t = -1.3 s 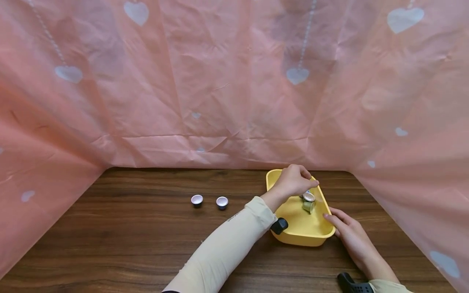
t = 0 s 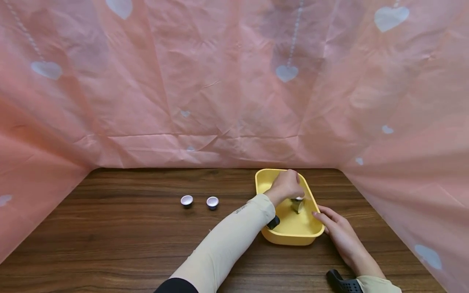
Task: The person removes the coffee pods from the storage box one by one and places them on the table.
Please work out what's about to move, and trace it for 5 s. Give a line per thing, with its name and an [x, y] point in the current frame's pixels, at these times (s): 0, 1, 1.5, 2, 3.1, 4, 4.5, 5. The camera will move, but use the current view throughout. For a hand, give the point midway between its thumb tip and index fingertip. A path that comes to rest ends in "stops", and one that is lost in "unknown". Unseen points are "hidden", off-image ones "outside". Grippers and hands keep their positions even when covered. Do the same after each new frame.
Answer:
dark coffee pod with silver foil lid: [299, 199] hidden hidden hidden [291, 180] [271, 189] [267, 196] [262, 201]
left hand: [302, 191] [301, 196] [301, 197] [301, 201] [294, 180] [277, 191] [273, 198] [268, 202]

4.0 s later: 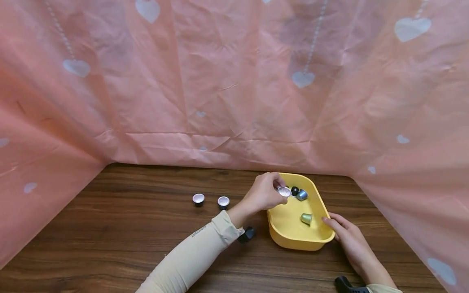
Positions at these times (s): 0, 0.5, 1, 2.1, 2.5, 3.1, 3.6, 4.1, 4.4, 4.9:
dark coffee pod with silver foil lid: [284, 192] [279, 199] [274, 203] [216, 207] [196, 210] [195, 213] stops
left hand: [289, 194] [285, 202] [280, 205] [222, 209] [201, 212] [199, 216] stops

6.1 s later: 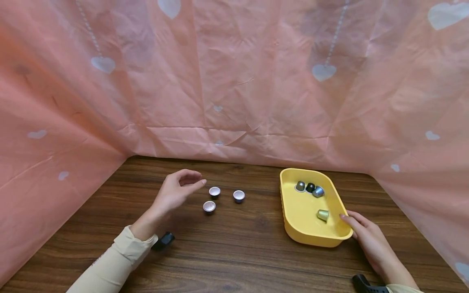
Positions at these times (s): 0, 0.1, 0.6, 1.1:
left hand: [209, 180] [209, 180] [219, 183] unknown

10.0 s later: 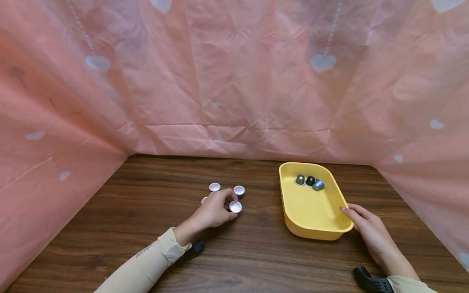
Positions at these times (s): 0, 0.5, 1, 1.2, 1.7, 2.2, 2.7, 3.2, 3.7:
left hand: [241, 210] [242, 211] [241, 210] [242, 209] [234, 176] [229, 173] [240, 175] [254, 175] [266, 176]

